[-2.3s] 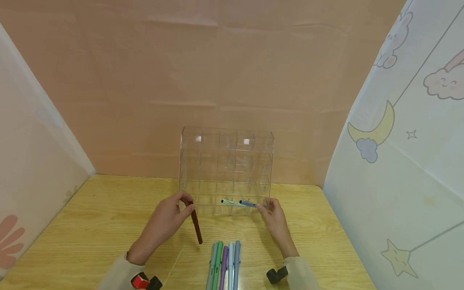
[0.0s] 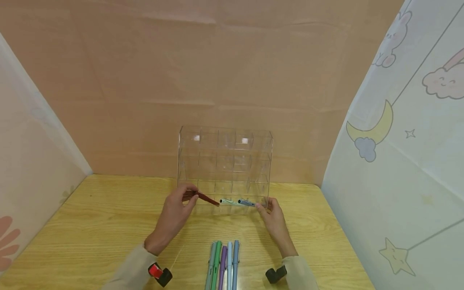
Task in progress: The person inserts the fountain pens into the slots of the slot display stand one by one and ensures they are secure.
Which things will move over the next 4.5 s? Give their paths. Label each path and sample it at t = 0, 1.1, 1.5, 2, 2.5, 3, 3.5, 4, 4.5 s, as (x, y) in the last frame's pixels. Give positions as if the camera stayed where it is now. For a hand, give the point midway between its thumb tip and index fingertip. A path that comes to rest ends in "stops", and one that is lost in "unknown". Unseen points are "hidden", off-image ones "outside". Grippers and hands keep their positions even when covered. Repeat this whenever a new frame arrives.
dark red fountain pen: (205, 198) (212, 202) stops
left hand: (199, 196) (209, 203) (210, 204) (210, 202) (208, 201) (203, 199) (188, 199) (188, 208) (197, 223)

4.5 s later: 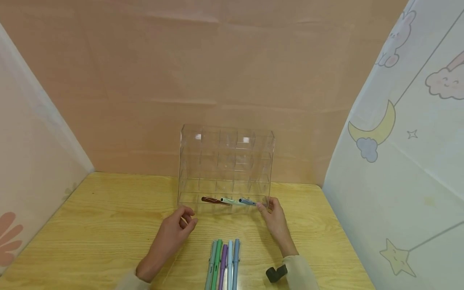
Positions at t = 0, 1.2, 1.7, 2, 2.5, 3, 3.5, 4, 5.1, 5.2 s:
gray-teal fountain pen: (211, 265) (211, 265) (211, 265) (211, 265) (207, 266) (198, 265) (195, 262) (194, 254) (194, 236) (195, 232)
left hand: (198, 221) (210, 242) (216, 247) (218, 249) (216, 253) (213, 252) (212, 254) (206, 242) (198, 225) (196, 223)

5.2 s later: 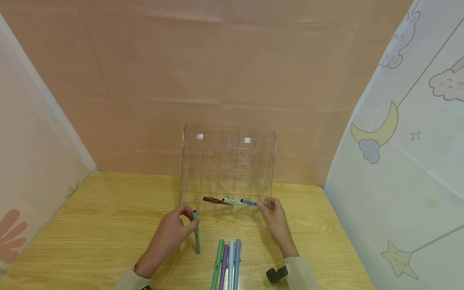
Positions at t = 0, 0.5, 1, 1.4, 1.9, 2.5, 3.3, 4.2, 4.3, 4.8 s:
gray-teal fountain pen: (196, 232) (197, 224) (194, 213) (189, 202) (186, 197) (189, 198) (193, 197) (196, 199) stops
left hand: (198, 223) (195, 219) (190, 209) (184, 201) (181, 197) (184, 198) (187, 197) (190, 199) stops

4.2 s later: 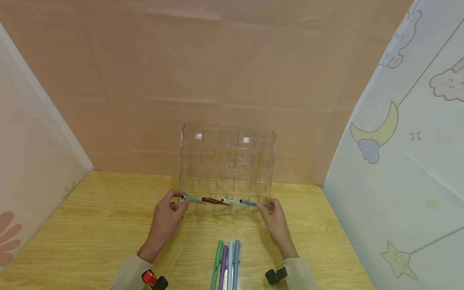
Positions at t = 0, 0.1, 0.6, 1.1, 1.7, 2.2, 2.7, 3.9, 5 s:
left hand: (189, 200) (189, 200) (191, 201) (193, 200) (194, 201) (192, 198) (191, 199) (199, 215) (216, 237)

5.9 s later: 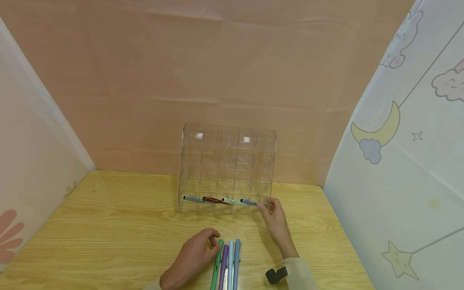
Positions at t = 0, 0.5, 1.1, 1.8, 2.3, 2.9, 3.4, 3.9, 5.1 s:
green fountain pen: (218, 265) (218, 265) (216, 265) (217, 265) (214, 264) (207, 262) (204, 257) (201, 248) (185, 224)
left hand: (223, 247) (224, 251) (224, 250) (227, 249) (225, 248) (218, 243) (217, 237) (213, 232) (187, 212)

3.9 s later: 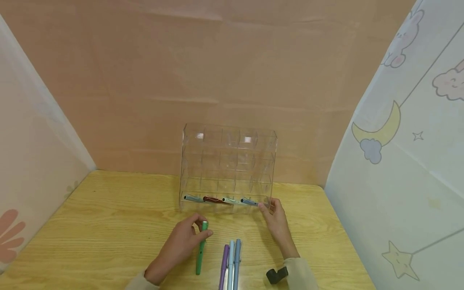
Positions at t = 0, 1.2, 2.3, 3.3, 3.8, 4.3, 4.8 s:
green fountain pen: (202, 248) (185, 224) (166, 199) (166, 190) (172, 194) (178, 198) (183, 199)
left hand: (213, 232) (187, 212) (163, 190) (161, 184) (167, 188) (173, 195) (177, 197)

